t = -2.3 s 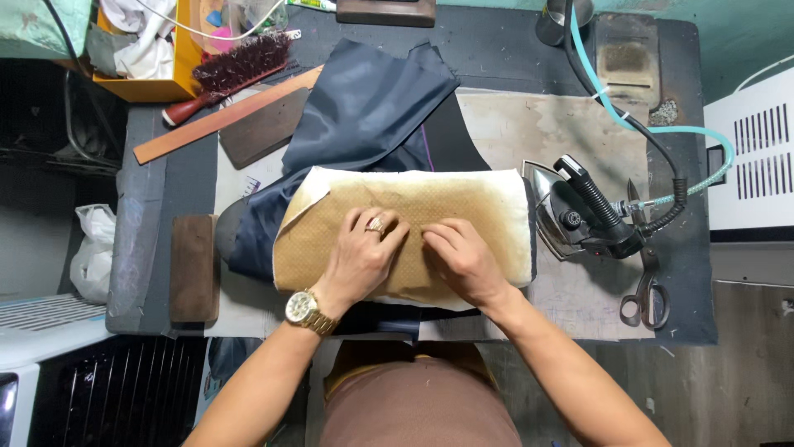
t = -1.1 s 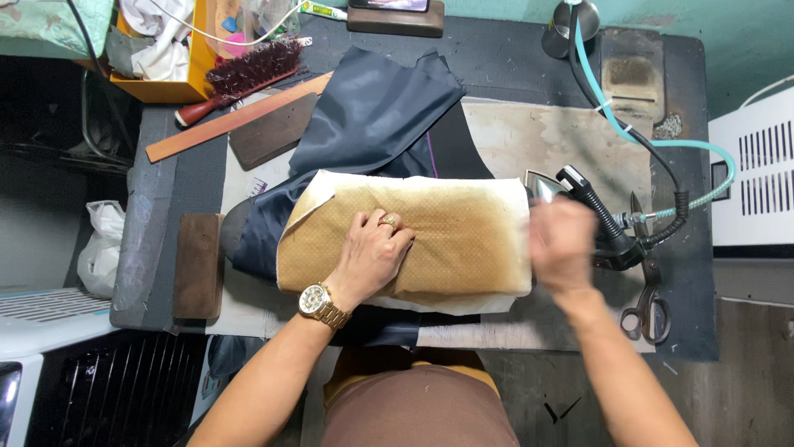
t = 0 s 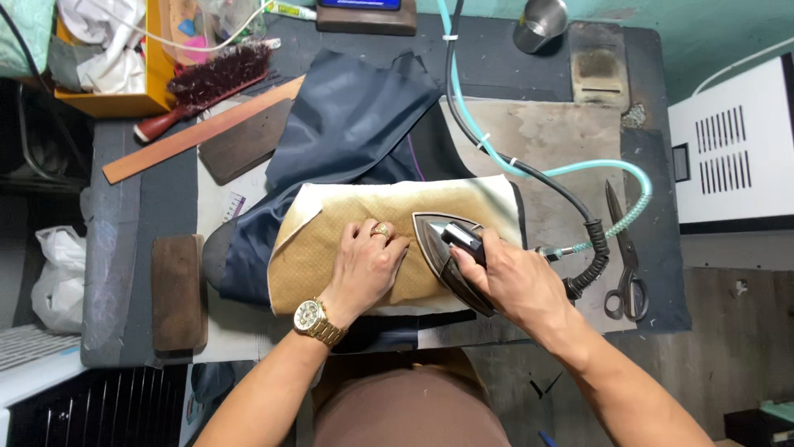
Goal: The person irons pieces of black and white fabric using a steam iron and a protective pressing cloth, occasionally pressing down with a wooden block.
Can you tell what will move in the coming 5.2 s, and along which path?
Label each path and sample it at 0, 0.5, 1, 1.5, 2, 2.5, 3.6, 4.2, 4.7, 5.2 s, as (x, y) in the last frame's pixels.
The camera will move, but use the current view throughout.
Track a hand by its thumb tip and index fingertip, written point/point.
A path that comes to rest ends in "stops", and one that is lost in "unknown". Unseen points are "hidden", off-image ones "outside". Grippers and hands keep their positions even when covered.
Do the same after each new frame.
steam iron with black handle: (462, 258) (382, 240) (434, 238) (376, 240) (430, 202) (430, 231) (380, 221) (455, 222) (348, 241) (431, 233)
brown wooden block: (177, 293) (177, 293) (177, 293) (177, 293) (177, 293) (177, 293) (177, 293) (177, 293) (177, 288) (196, 264)
left hand: (405, 247)/(404, 246) (300, 247)/(298, 237) (295, 250)/(295, 237) (299, 250)/(297, 238) (299, 249)/(298, 236) (299, 245)/(299, 233) (294, 244)/(291, 222) (294, 244)/(292, 224) (221, 302)/(187, 273) (234, 288)/(197, 268)
right hand: (456, 255)/(478, 249) (378, 271)/(398, 251) (446, 261)/(460, 237) (366, 275)/(392, 251) (419, 185)/(452, 183) (428, 253)/(442, 238) (360, 230)/(396, 221) (463, 214)/(484, 205) (330, 276)/(360, 250) (405, 223)/(445, 214)

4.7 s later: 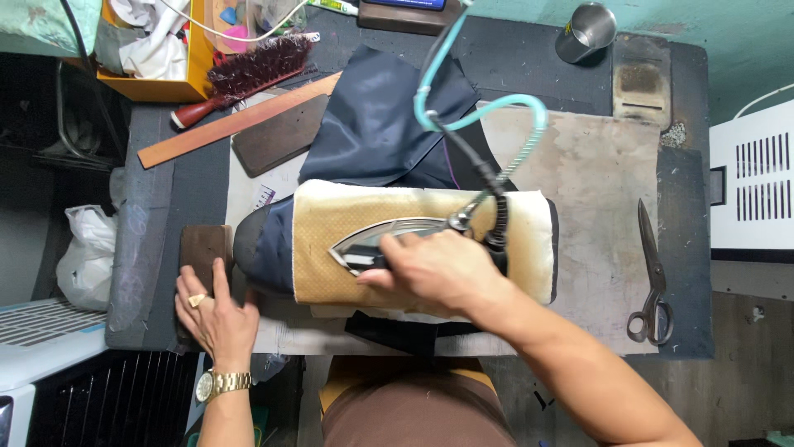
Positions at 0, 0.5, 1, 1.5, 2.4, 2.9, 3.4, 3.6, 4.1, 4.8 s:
steam iron with black handle: (391, 248) (458, 242) (548, 263) (553, 265) (559, 267) (602, 253) (574, 234) (572, 229) (575, 223) (584, 193)
brown wooden block: (205, 276) (230, 255) (449, 259) (424, 219) (432, 250) (423, 257) (423, 257) (423, 257) (423, 257) (452, 260)
left hand: (245, 292)/(216, 262) (264, 282)/(230, 260) (447, 285)/(467, 256) (432, 252)/(442, 223) (437, 282)/(456, 253) (378, 127)/(379, 118) (411, 45)/(414, 14) (414, 47)/(417, 13) (421, 129)/(425, 121) (453, 284)/(467, 252)
right hand: (366, 280)/(395, 255) (441, 232)/(482, 225) (564, 237)/(584, 248) (570, 240)/(587, 251) (578, 246)/(591, 252) (619, 216)/(618, 235) (585, 190)/(592, 213) (584, 186)/(591, 209) (587, 179)/(593, 203) (523, 238)/(525, 220)

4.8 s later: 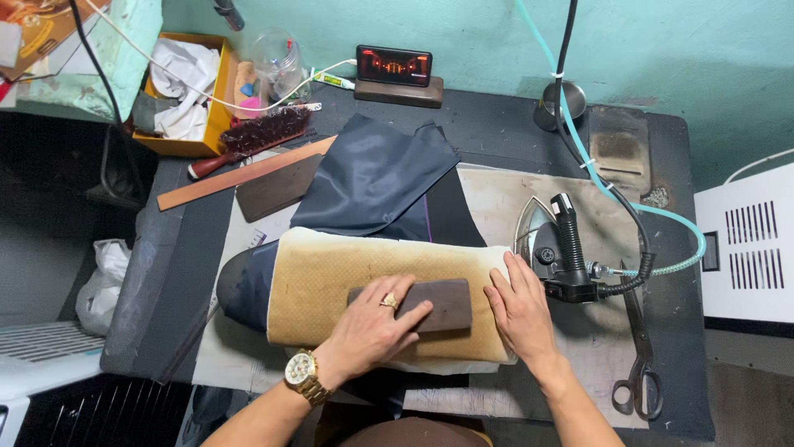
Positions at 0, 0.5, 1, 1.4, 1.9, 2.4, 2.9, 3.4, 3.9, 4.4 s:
scorched tan pressing cloth: (391, 298) (391, 298) (396, 295) (459, 323) (519, 379) (553, 374) stops
brown wooden block: (412, 307) (429, 317) (427, 303) (179, 283) (196, 301) (199, 362) stops
black panel with navy satin lining: (378, 189) (378, 189) (378, 189) (378, 189) (378, 189) (368, 263) (422, 313) outside outside outside
left hand: (412, 331)/(424, 300) (433, 338)/(441, 309) (431, 325)/(437, 295) (204, 302)/(181, 279) (203, 311)/(192, 293) (385, 366)/(404, 356) outside outside outside outside
right hand: (487, 290)/(491, 273) (522, 287)/(521, 269) (490, 367)/(501, 384) (601, 401)/(589, 408) (553, 347)/(541, 353) (478, 361)/(503, 351) outside outside outside outside

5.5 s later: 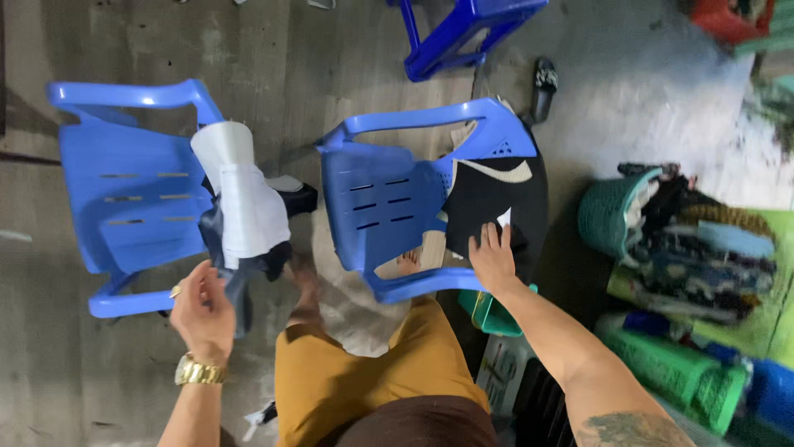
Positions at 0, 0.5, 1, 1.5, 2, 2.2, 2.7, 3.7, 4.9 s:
black jacket front with white interfacing: (496, 217) (507, 218) (556, 250) outside outside outside outside outside outside
left hand: (213, 275)/(212, 262) (428, 257)/(434, 257) (534, 323)/(499, 283) outside outside outside outside outside unknown
right hand: (474, 257)/(471, 237) (474, 251)/(474, 246) (640, 264)/(642, 273) outside outside outside outside outside outside

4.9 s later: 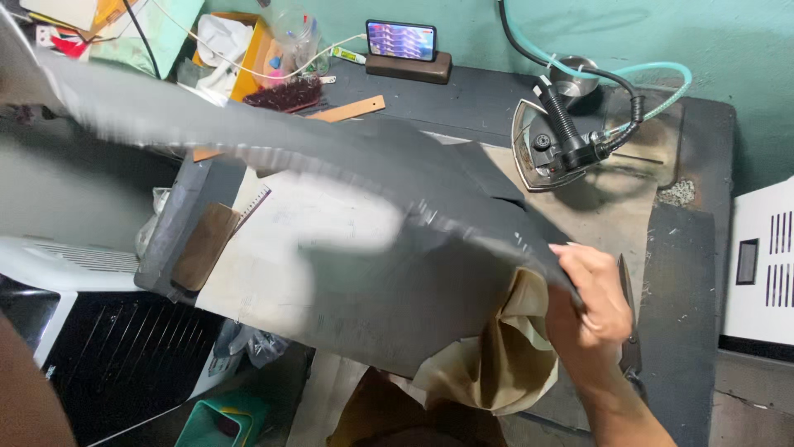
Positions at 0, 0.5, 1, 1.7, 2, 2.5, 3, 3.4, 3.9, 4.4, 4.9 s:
scorched tan pressing cloth: (496, 354) (464, 364) (628, 335) (598, 247) stops
dark brown wooden block: (291, 156) (291, 156) (291, 156) (291, 156) (291, 156) (291, 156) (291, 156) (291, 156) (296, 115) (291, 114) (186, 170)
black jacket front with white interfacing: (360, 168) (413, 229) (398, 219) (406, 219) (397, 217) (374, 229) (379, 276) (401, 237) stops
right hand: (546, 281)/(543, 258) (475, 348)/(533, 331) (653, 355)/(677, 354) (517, 274)/(520, 279) (466, 299)/(482, 278) (548, 309)/(538, 274) (571, 271)/(577, 263) (528, 189)/(548, 194) (562, 225)/(568, 223) (504, 255)/(515, 250) (497, 248)/(508, 244)

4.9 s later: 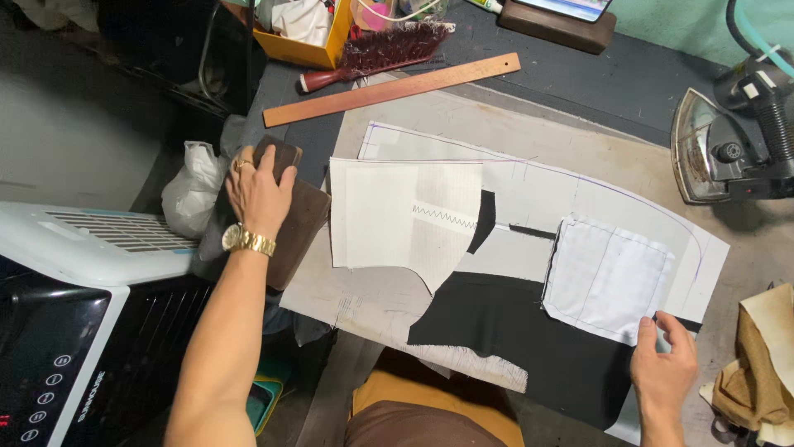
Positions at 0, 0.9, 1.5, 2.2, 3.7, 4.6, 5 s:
steam iron with black handle: (734, 149) (734, 149) (734, 149) (716, 154) outside stops
scorched tan pressing cloth: (757, 366) (757, 366) (757, 366) (757, 366) (757, 366) (757, 366) outside
dark brown wooden block: (267, 168) (238, 184) (238, 184) (238, 184) (238, 184) (238, 184) hidden
left hand: (298, 172)/(277, 147) (368, 175)/(376, 160) (420, 151)/(396, 144) (414, 149)/(397, 148) (432, 163)/(424, 133) (480, 348)/(482, 332) (536, 366)/(536, 358)
right hand: (648, 322)/(655, 315) (709, 290)/(716, 284) (708, 257)/(739, 248) (779, 137)/outside (638, 265)/(657, 248) (506, 364)/(511, 354) (745, 432)/(753, 427)

